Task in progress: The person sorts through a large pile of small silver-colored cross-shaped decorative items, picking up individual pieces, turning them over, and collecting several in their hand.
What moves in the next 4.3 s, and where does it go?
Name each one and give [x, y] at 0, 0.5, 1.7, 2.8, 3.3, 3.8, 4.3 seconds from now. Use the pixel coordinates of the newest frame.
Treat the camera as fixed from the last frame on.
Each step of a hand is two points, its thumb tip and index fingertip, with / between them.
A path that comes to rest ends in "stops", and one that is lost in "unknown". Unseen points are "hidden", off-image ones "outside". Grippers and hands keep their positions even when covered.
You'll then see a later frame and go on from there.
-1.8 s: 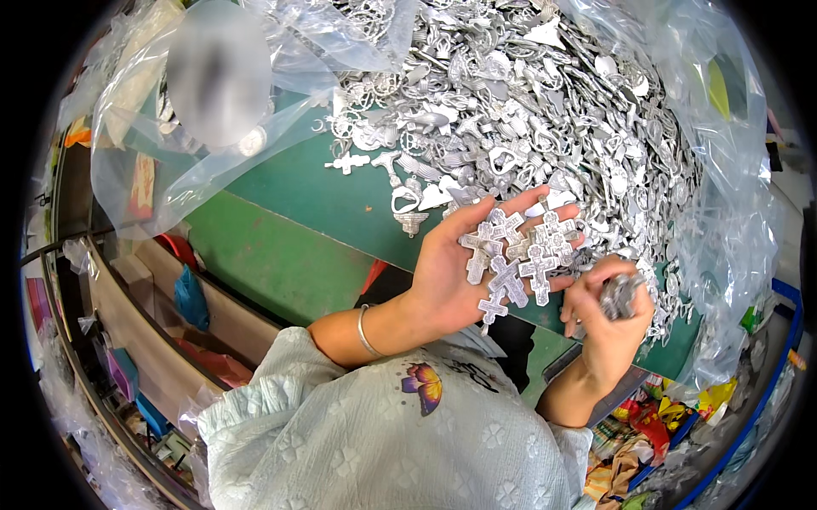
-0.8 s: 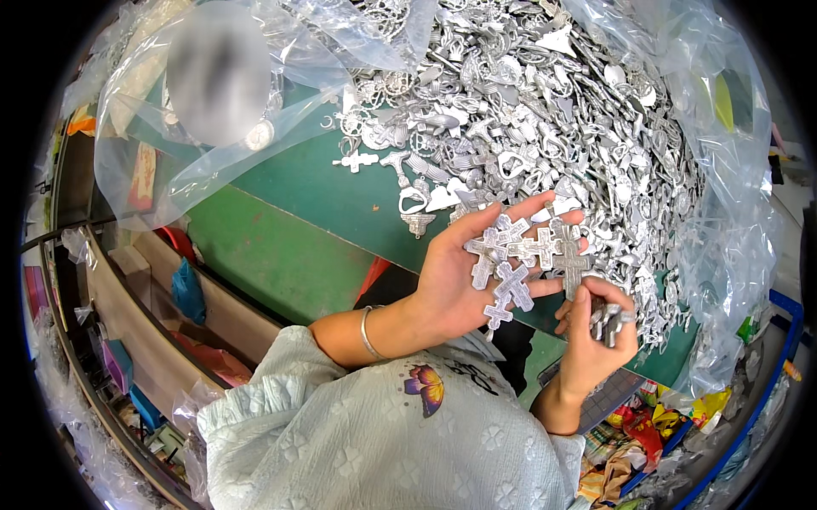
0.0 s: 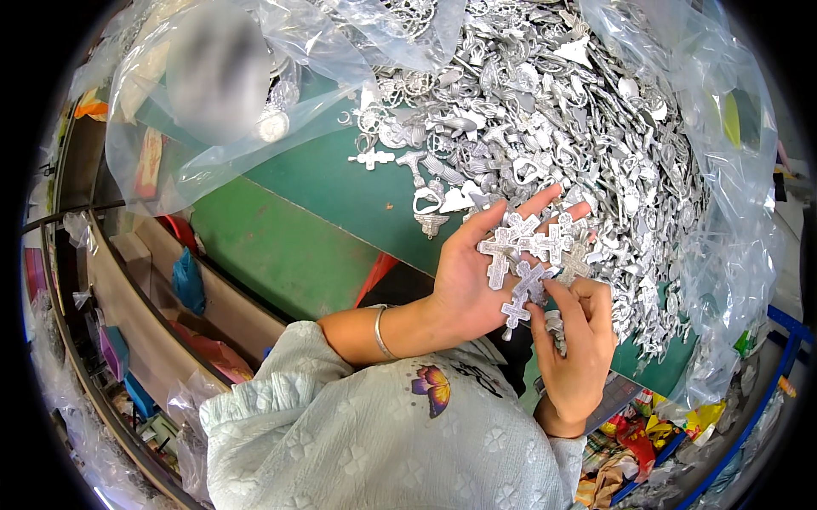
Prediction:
handful of silver crosses: [531, 250] [534, 242] [531, 232] [536, 246] [536, 249] [536, 257] [539, 271]
small stack of silver crosses: [557, 329] [615, 317] [559, 351] [591, 323] [594, 324] [626, 325] [641, 326]
small silver cross pendant: [514, 312] [520, 307] [531, 285] [566, 295] [566, 298] [575, 304] [578, 316]
large silver cross pendant: [530, 280] [569, 267] [534, 249] hidden hidden hidden hidden
left hand: [502, 195]/[562, 184] [505, 193]/[562, 177] [496, 181]/[551, 161] [500, 192]/[557, 174] [494, 190]/[559, 175] [500, 192]/[565, 180] [513, 197]/[586, 204]
right hand: [539, 316]/[551, 291] [583, 287]/[583, 290] [525, 317]/[539, 301] [608, 291]/[590, 292] [605, 294]/[591, 294] [602, 297]/[603, 297] [606, 307]/[612, 302]

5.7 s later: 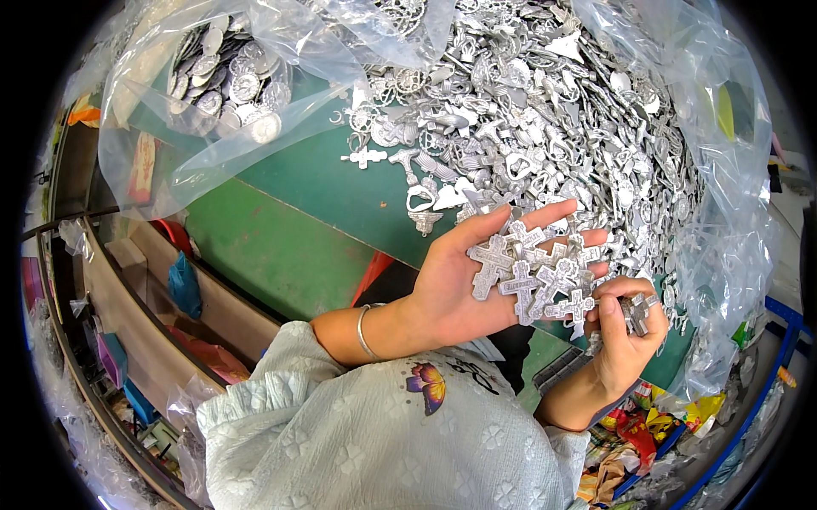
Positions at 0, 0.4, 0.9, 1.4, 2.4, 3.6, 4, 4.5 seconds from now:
handful of silver crosses: [534, 268] [534, 267] [533, 265] [534, 268] [537, 274] [636, 287] [670, 320] [707, 257]
right hand: [598, 296]/[608, 290] [599, 294]/[606, 283] [599, 299]/[603, 279] [603, 295]/[603, 281] [601, 279]/[607, 288] [644, 328]/[673, 269] [666, 343]/[698, 321] [717, 259]/[716, 245]

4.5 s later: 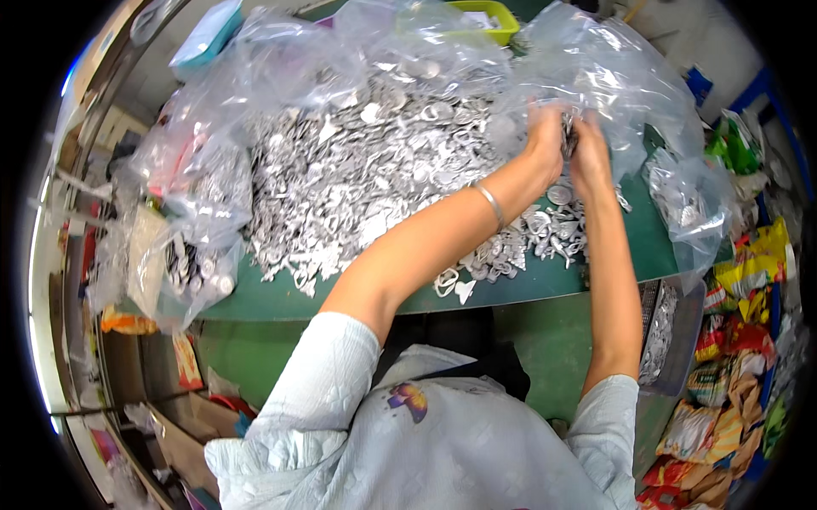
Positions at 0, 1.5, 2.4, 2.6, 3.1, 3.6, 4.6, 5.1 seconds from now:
silver cross pendant: hidden hidden [291, 270] [293, 271] [299, 273] [301, 272] [289, 302] [286, 310]
silver cross pendant: hidden hidden [312, 221] [309, 240] [317, 258] [311, 264] hidden hidden
left hand: [574, 113]/[582, 115] [292, 246]/[286, 238] [291, 287]/[293, 271] [289, 284]/[297, 271] [289, 286]/[297, 270] [295, 289]/[300, 272] [285, 297]/[298, 280] [275, 294]/[282, 278]
right hand: [578, 123]/[582, 115] [334, 219]/[320, 199] [307, 227]/[304, 221] [310, 242]/[308, 241] [320, 263]/[315, 253] [321, 282]/[319, 255] [291, 247]/[289, 239] [292, 262]/[296, 263]

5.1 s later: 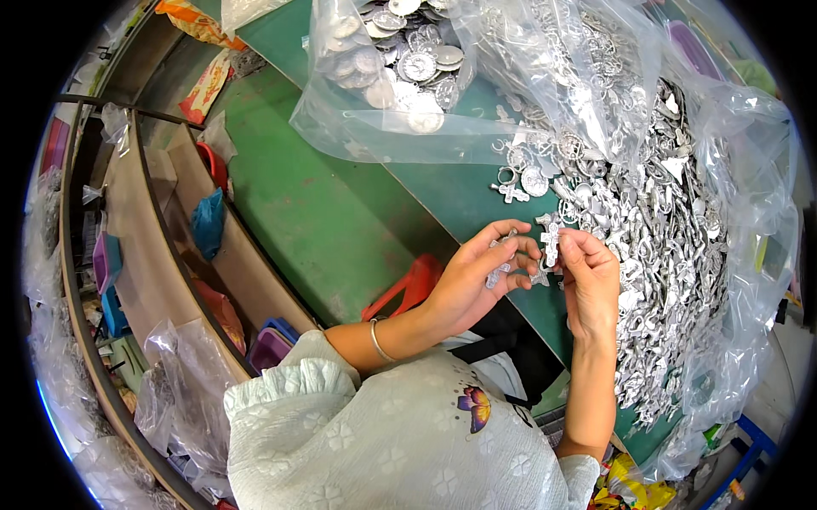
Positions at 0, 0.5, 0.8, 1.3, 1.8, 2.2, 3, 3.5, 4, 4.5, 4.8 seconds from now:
silver cross pendant: [499, 269] [485, 267] [472, 248] [492, 275] [501, 274] [543, 293] hidden hidden hidden hidden hidden
small silver cross pendant: [511, 191] [511, 191] [520, 221] hidden hidden hidden hidden hidden hidden hidden hidden
left hand: [511, 241]/[527, 227] [500, 250]/[510, 245] [494, 235]/[506, 229] [505, 242]/[528, 246] [500, 238]/[534, 246] [546, 274]/[567, 253] [591, 315]/[610, 305] [598, 309]/[625, 298] [640, 312]/[668, 315] [633, 283]/[649, 290] [626, 266]/[645, 275]
right hand: [564, 237]/[555, 232] [520, 210]/[532, 197] [525, 223]/[529, 230] [554, 218]/[566, 180] [608, 260]/[614, 246] [560, 309]/[589, 269] [720, 381]/[723, 377] [639, 369]/[654, 360] [595, 355]/[613, 342] [646, 373]/[658, 379] [657, 376]/[667, 376]

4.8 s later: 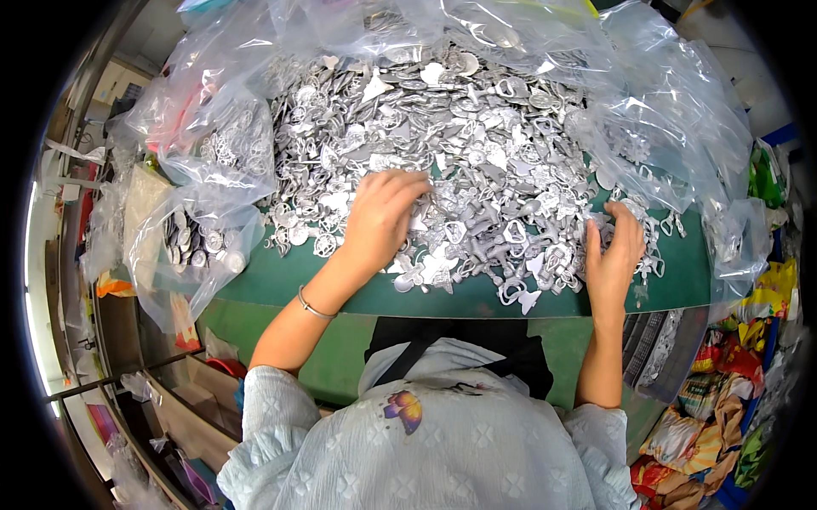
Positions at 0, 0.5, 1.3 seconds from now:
left hand: [406, 199]/[425, 184] [363, 175]/[367, 151] [467, 195]/[466, 181]
right hand: [591, 223]/[604, 211] [555, 221]/[567, 212] [573, 224]/[570, 210]

